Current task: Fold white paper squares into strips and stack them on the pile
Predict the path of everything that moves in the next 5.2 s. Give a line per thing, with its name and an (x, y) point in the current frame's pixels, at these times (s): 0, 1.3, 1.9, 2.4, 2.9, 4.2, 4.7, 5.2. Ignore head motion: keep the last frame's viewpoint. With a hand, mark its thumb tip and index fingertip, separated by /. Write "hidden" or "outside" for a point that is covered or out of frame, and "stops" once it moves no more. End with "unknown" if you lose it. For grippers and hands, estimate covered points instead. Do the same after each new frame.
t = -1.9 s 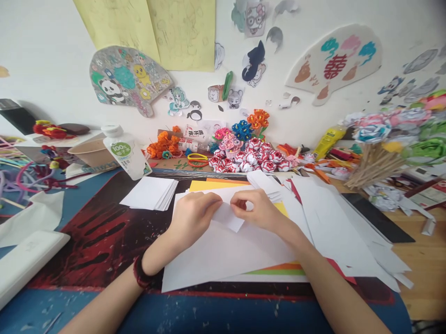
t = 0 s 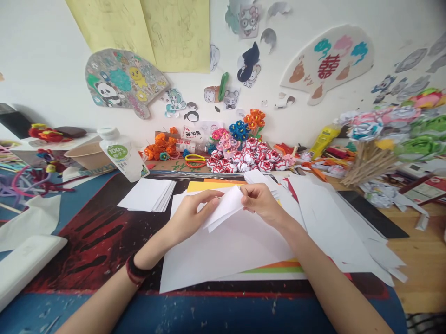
white paper square: (224, 208) (224, 210) (222, 230) (223, 229) (223, 234) (225, 214) stops
left hand: (220, 201)/(227, 196) (214, 195)/(215, 201) (222, 200)/(221, 202) (224, 204)/(222, 209) (224, 205)/(223, 210) (216, 195)/(207, 209) (216, 195)/(207, 211) (216, 197)/(213, 205)
right hand: (240, 198)/(253, 205) (232, 200)/(252, 208) (229, 206)/(226, 207) (227, 209)/(226, 211) (227, 208)/(227, 213) (232, 200)/(233, 204) (232, 199)/(234, 204) (232, 197)/(232, 201)

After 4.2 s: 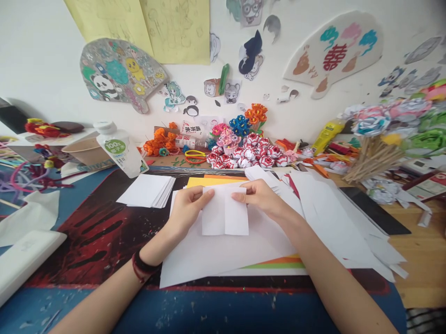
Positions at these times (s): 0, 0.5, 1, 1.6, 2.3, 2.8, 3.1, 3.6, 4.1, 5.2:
white paper square: (225, 211) (227, 210) (226, 209) (227, 203) (226, 200) (221, 191) (224, 191) (222, 186) (219, 182) (217, 179)
left hand: (216, 191)/(207, 206) (216, 191)/(207, 207) (216, 193)/(213, 201) (212, 189)/(210, 195) (215, 191)/(207, 204) (208, 185)/(206, 197) (215, 190)/(212, 197) (208, 186)/(204, 198) (215, 191)/(212, 201) (215, 190)/(211, 201)
right hand: (232, 196)/(233, 200) (233, 195)/(234, 200) (232, 193)/(232, 197) (237, 186)/(235, 190) (235, 191)/(235, 194) (233, 192)/(229, 193) (234, 189)/(230, 191) (236, 188)/(233, 190) (236, 188)/(234, 194) (233, 189)/(236, 202)

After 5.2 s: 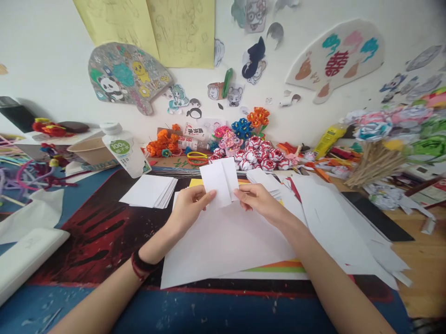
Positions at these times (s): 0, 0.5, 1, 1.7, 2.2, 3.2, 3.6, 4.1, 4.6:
white paper square: (220, 181) (219, 186) (222, 191) (222, 195) (250, 161) (263, 181) (257, 180) stops
left hand: (217, 191)/(213, 202) (215, 192)/(210, 203) (217, 198)/(210, 207) (218, 201)/(209, 210) (209, 188)/(209, 190) (184, 184)/(182, 184) (172, 189)/(170, 193) (166, 191)/(169, 193) (168, 190)/(171, 193)
right hand: (235, 191)/(238, 204) (226, 201)/(239, 209) (229, 201)/(234, 209) (229, 204)/(234, 211) (258, 174)/(259, 173) (278, 176)/(276, 174) (260, 183)/(254, 181) (261, 184)/(255, 181) (261, 179)/(254, 176)

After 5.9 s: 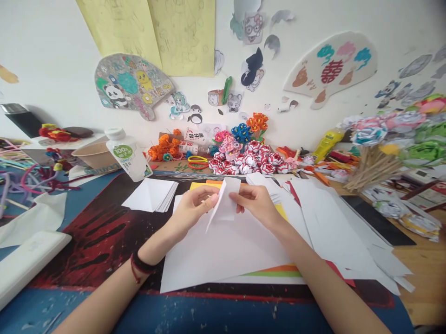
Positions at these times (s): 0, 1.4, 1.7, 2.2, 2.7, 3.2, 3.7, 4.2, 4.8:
white paper square: (224, 201) (220, 206) (220, 206) (226, 202) (229, 200) (232, 197) (232, 200) (228, 204) (225, 207)
left hand: (221, 196)/(224, 195) (221, 199)/(219, 203) (222, 199)/(218, 204) (227, 204)/(224, 205) (229, 208)/(226, 211) (227, 205)/(222, 213) (229, 208)/(226, 213) (228, 210)/(220, 216) (228, 207)/(219, 214)
right hand: (231, 195)/(231, 200) (229, 202)/(230, 213) (230, 201)/(229, 212) (234, 198)/(233, 206) (237, 195)/(238, 203) (241, 191)/(242, 201) (240, 193)/(241, 203) (235, 199)/(237, 206) (234, 201)/(236, 209)

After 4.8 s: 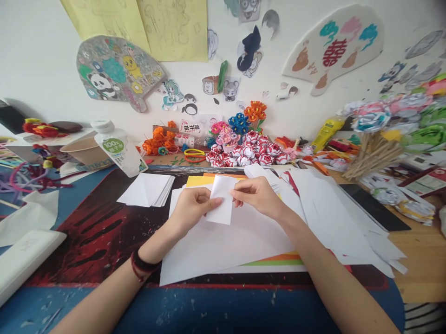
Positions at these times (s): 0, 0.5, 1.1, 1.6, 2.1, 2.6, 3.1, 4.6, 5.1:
white paper square: (222, 199) (221, 201) (219, 205) (218, 210) (218, 209) (218, 213) (224, 223) (224, 205) (231, 209)
left hand: (225, 199)/(217, 207) (223, 195)/(217, 201) (219, 192)/(212, 198) (214, 187)/(211, 196) (210, 185)/(206, 199) (219, 195)/(218, 203) (221, 201)/(218, 212) (217, 194)/(215, 200) (221, 196)/(220, 203)
right hand: (231, 193)/(233, 201) (230, 194)/(233, 202) (228, 198)/(232, 207) (228, 203)/(232, 212) (227, 203)/(231, 211) (229, 194)/(224, 188) (226, 195)/(227, 200) (232, 199)/(229, 199) (235, 201)/(237, 208)

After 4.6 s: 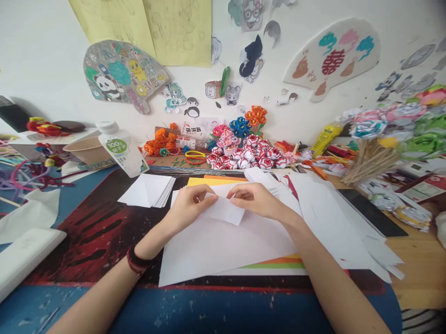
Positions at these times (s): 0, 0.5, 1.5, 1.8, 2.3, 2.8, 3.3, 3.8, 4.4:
white paper square: (224, 207) (231, 211) (220, 184) (223, 193) (228, 195) (225, 195) (229, 191) (227, 211) (229, 216)
left hand: (218, 196)/(216, 202) (222, 198)/(220, 204) (219, 192)/(227, 186) (216, 192)/(216, 189) (217, 199)/(216, 209) (214, 200)/(210, 209) (219, 190)/(221, 193) (221, 200)/(220, 202) (220, 200)/(221, 205)
right hand: (232, 201)/(229, 201) (236, 204)/(237, 210) (223, 196)/(219, 184) (227, 190)/(239, 203) (226, 194)/(222, 198) (234, 189)/(227, 192) (236, 181)/(234, 189) (229, 204)/(228, 208) (233, 207)/(236, 212)

